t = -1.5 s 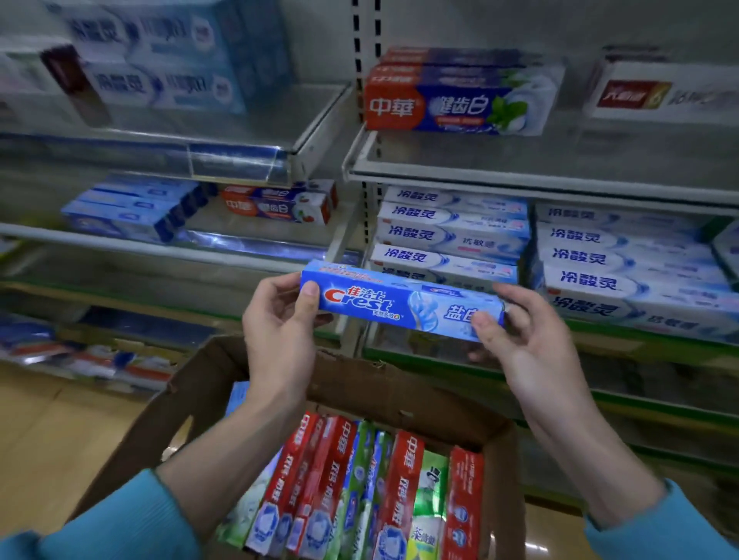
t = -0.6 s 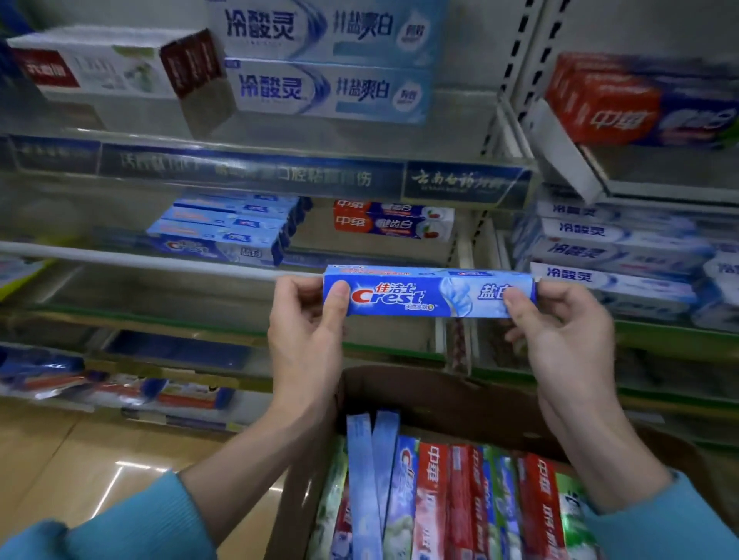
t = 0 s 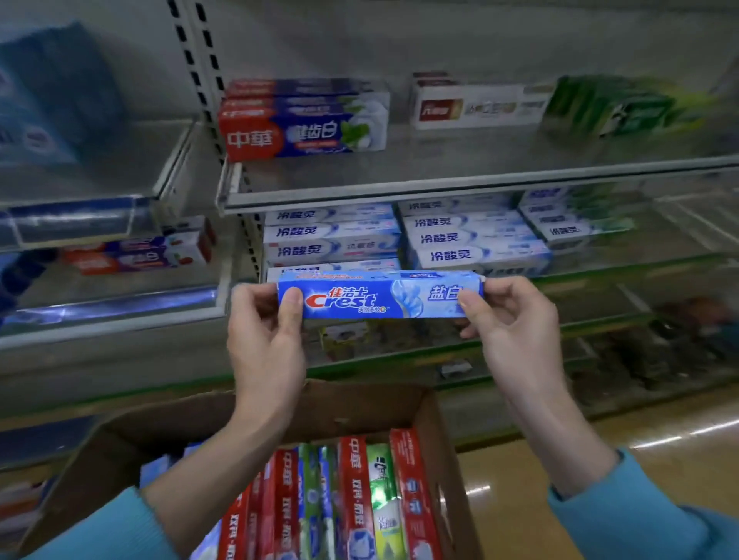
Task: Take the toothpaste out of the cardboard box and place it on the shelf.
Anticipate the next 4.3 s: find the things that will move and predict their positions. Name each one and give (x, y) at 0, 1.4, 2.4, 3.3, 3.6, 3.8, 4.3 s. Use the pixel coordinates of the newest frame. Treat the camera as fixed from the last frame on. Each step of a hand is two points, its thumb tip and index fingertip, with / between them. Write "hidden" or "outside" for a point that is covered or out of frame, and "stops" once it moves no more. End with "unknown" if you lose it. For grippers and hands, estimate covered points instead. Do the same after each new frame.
blue Crest toothpaste box: (381, 294) outside outside outside stops
blue Crest toothpaste box: (149, 522) (149, 522) (149, 522) (149, 522) (149, 522) (158, 543) (146, 529)
left hand: (291, 288)/(287, 296) outside outside (31, 425)/(39, 396) (184, 482)/(165, 448) (187, 501)/(143, 464) (162, 519)/(142, 463)
right hand: (465, 290)/(476, 292) outside outside (188, 394)/(177, 382) (267, 488)/(256, 472) (260, 504)/(252, 491) (215, 494)/(217, 487)

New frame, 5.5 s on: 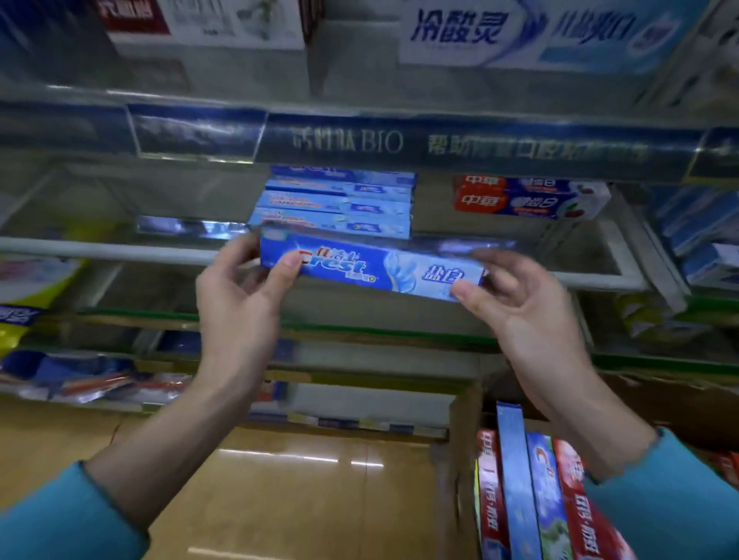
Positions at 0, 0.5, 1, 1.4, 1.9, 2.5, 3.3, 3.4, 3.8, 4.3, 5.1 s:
blue Crest toothpaste box: (372, 263) (335, 180) (334, 174) stops
blue Crest toothpaste box: (516, 479) (516, 479) (516, 479) (516, 479) (516, 479) (524, 492) (531, 488) (542, 502) (566, 490) (507, 307) (314, 237)
left hand: (296, 254)/(286, 233) (279, 162)/(274, 164) (284, 168)/(276, 162) (286, 179)/(279, 166) (328, 241)/(311, 216) (558, 434)/(504, 415) (537, 433)/(505, 399) (540, 446)/(518, 399) (549, 443)/(544, 409) (422, 269)/(411, 249) (233, 239)/(213, 203)
right hand: (455, 286)/(469, 253) (402, 190)/(415, 175) (399, 183)/(413, 165) (395, 182)/(418, 172) (493, 248)/(505, 234) (626, 449)/(618, 439) (649, 471)/(638, 467) (632, 464)/(623, 461) (571, 435)/(563, 438) (593, 328)/(550, 344) (390, 250)/(413, 208)

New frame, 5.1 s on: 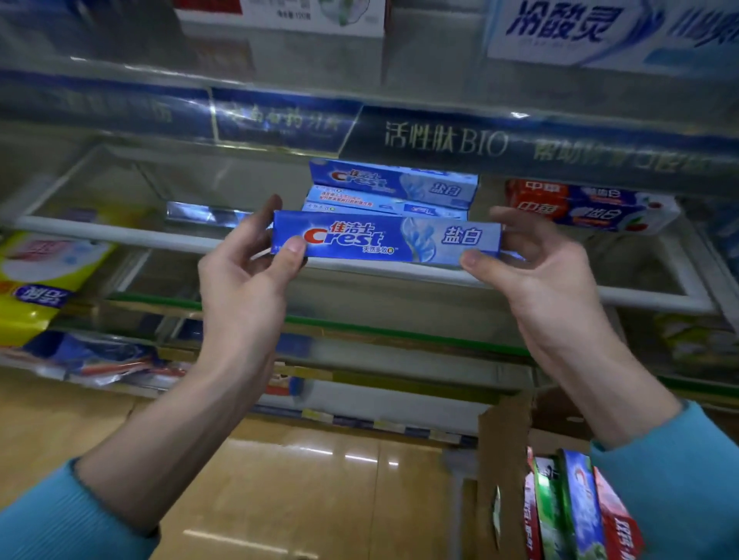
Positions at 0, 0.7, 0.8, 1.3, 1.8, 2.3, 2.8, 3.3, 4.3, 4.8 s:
blue Crest toothpaste box: (387, 239) (390, 198) (391, 196) (392, 189) (402, 185) stops
red Zhonghua toothpaste box: (619, 520) (619, 520) (619, 520) (619, 520) (619, 520) (619, 520) outside outside outside outside
left hand: (297, 236)/(275, 197) (318, 190)/(318, 170) (322, 191)/(317, 172) (331, 185)/(320, 166) (398, 238)/(358, 203) (668, 465)/(633, 425) (654, 493)/(608, 456) (632, 505)/(609, 477) (628, 510)/(600, 483) (660, 554)/(595, 490)
right hand: (460, 257)/(486, 214) (461, 216)/(474, 184) (458, 210)/(470, 181) (456, 203)/(479, 191) (546, 263)/(562, 253) (705, 455)/(707, 448) outside outside outside outside

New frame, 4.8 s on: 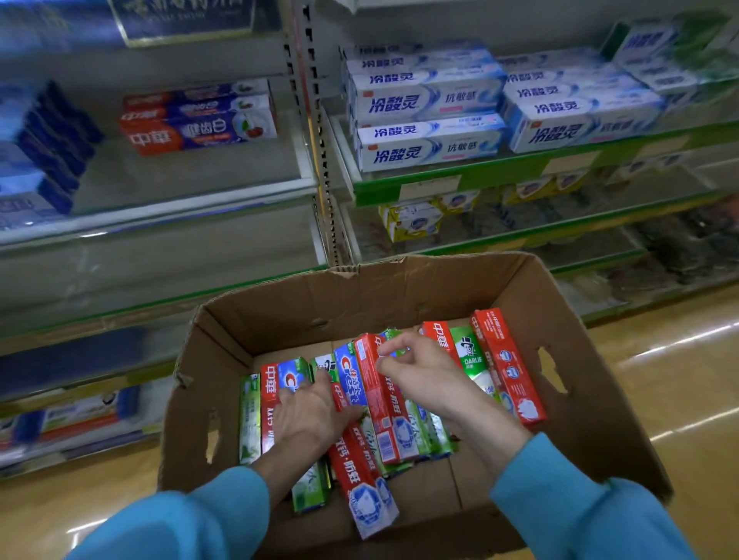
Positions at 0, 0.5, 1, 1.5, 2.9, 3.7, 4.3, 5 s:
red Zhonghua toothpaste box: (356, 462) (355, 466) (332, 423) (206, 192) (153, 141) (169, 140) (171, 140) (123, 177)
left hand: (365, 402)/(326, 375) (373, 429)/(326, 385) (308, 368)/(296, 369) (126, 184)/(138, 189) (110, 166)/(99, 159) (108, 136)/(122, 148) (108, 140)/(113, 145) (97, 223)/(54, 166)
right hand: (375, 354)/(375, 348) (366, 351)/(368, 346) (341, 337)/(341, 334) (313, 186)/(307, 216) (253, 125)/(267, 145) (267, 113)/(276, 139) (273, 135)/(267, 124) (253, 198)/(238, 150)

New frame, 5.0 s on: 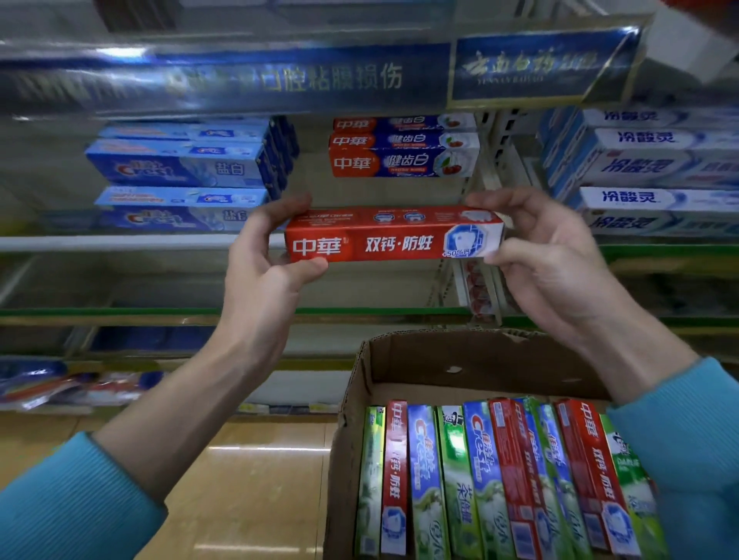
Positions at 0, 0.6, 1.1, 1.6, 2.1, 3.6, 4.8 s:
red Zhonghua toothpaste box: (393, 234) (81, 285) outside outside (4, 156) hidden hidden
red Zhonghua toothpaste box: (521, 479) (521, 479) (521, 479) (521, 479) (521, 479) (521, 479) (540, 423)
left hand: (328, 261)/(304, 199) outside outside outside outside (525, 460)/(492, 425) (564, 430)/(503, 378)
right hand: (481, 260)/(485, 210) (190, 265)/(209, 246) outside/(0, 178) (52, 150)/(65, 143) (60, 159)/(69, 149) (640, 499)/(645, 479) (574, 472)/(567, 461)

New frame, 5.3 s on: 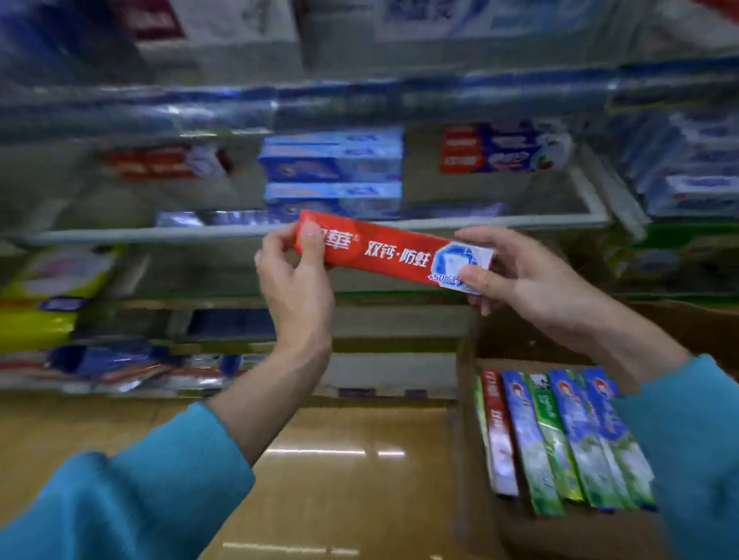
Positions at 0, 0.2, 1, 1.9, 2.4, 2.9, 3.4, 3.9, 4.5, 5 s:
red Zhonghua toothpaste box: (394, 253) (216, 235) (144, 172) (113, 173) hidden hidden hidden hidden hidden hidden
left hand: (310, 218)/(310, 230) (127, 224)/(140, 226) (118, 170)/(108, 170) (129, 203)/(123, 200) (510, 298)/(506, 302) (631, 409)/(603, 384) (627, 409)/(607, 393) (617, 410)/(599, 396) (677, 388)/(644, 367) (675, 381)/(629, 360)
right hand: (459, 274)/(455, 243) (289, 244)/(305, 230) (200, 181)/(205, 173) (228, 201)/(229, 188) (576, 288)/(568, 280) (704, 425)/(710, 423) (649, 421)/(678, 421) (648, 421)/(676, 423) (664, 425)/(690, 420) (674, 428)/(689, 418)

